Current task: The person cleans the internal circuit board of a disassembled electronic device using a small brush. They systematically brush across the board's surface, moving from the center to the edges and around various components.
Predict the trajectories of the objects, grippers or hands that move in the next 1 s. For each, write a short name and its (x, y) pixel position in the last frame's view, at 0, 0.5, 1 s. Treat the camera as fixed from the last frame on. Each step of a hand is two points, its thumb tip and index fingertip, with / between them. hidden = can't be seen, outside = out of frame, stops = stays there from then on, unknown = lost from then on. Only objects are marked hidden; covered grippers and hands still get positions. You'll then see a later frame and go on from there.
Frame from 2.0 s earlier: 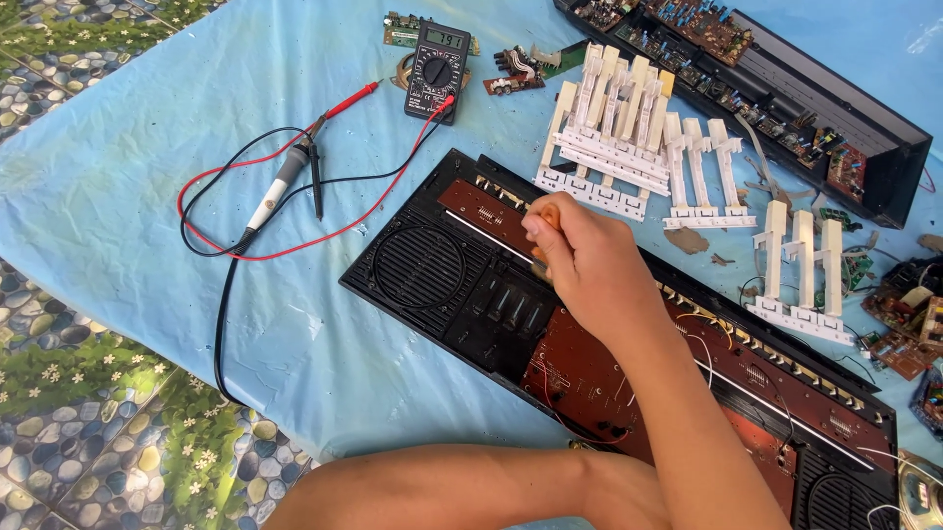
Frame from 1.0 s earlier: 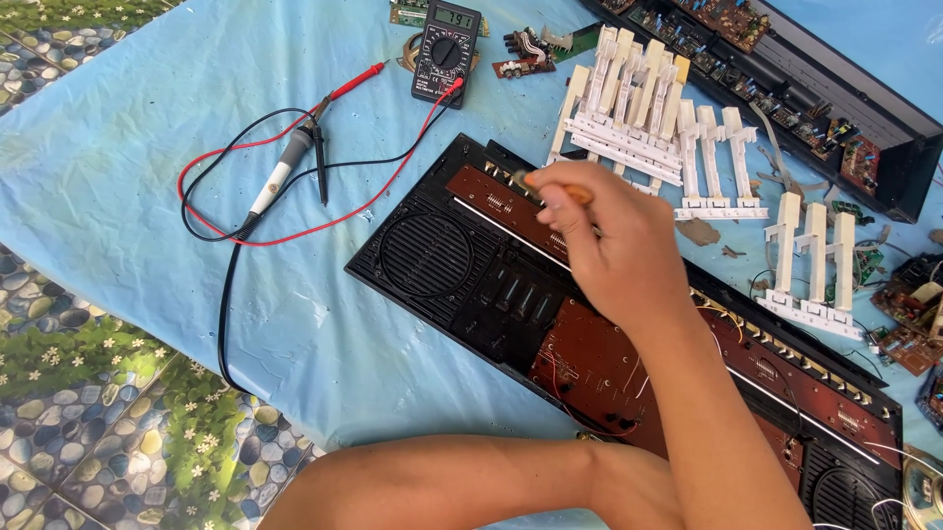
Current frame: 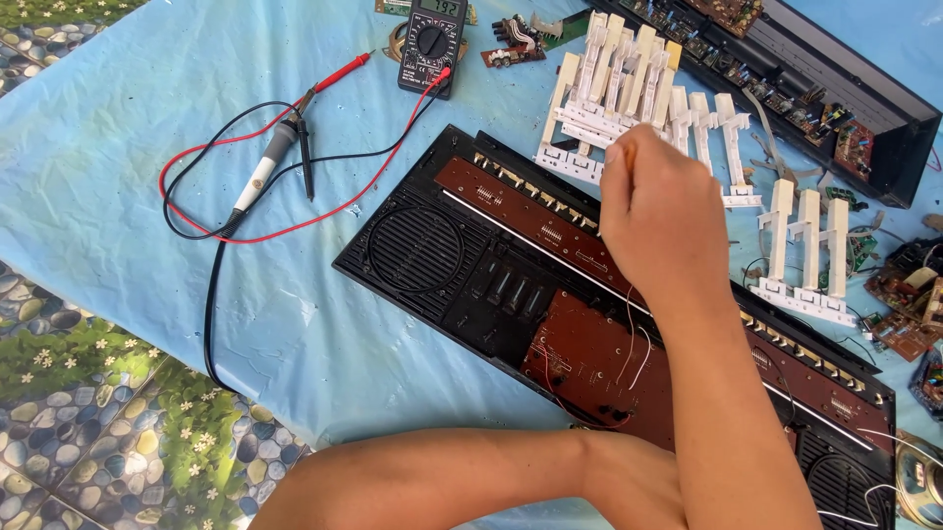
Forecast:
small orange-handled brush: (628, 159) (614, 177) (599, 187)
right hand: (618, 153)/(616, 183) (607, 171)/(606, 203) (583, 182)/(583, 209)

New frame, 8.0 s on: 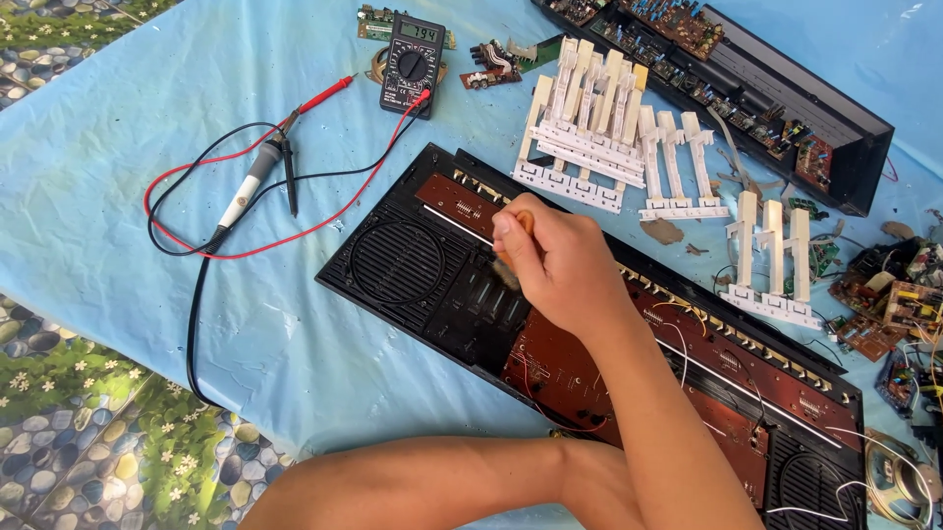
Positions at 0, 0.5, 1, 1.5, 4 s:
small orange-handled brush: (514, 247) (493, 248) (512, 224) (513, 279) (483, 303)
right hand: (500, 219)/(501, 248) (486, 235)/(492, 267) (494, 227)/(513, 260) (512, 220)/(512, 259) (484, 253)/(485, 289)

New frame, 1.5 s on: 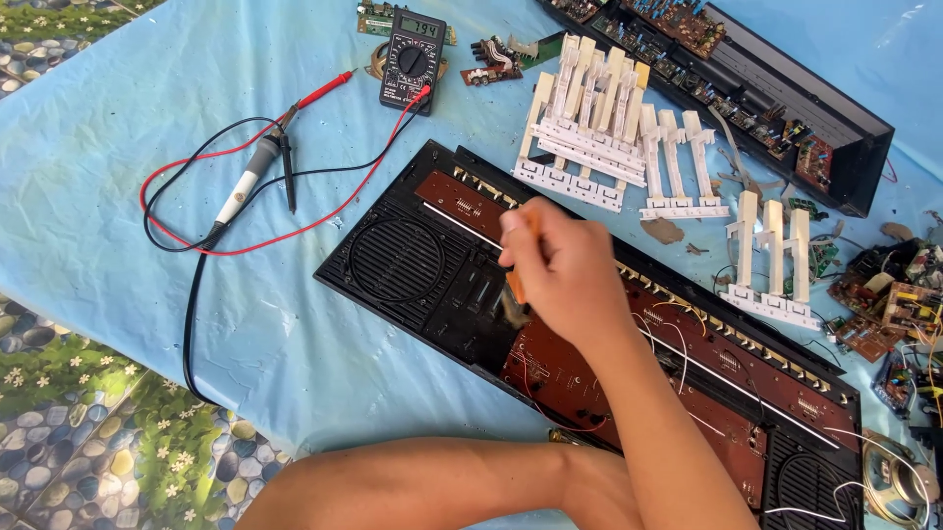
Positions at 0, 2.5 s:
small orange-handled brush: (517, 275) (488, 300)
right hand: (517, 215)/(517, 255) (489, 248)/(489, 285)

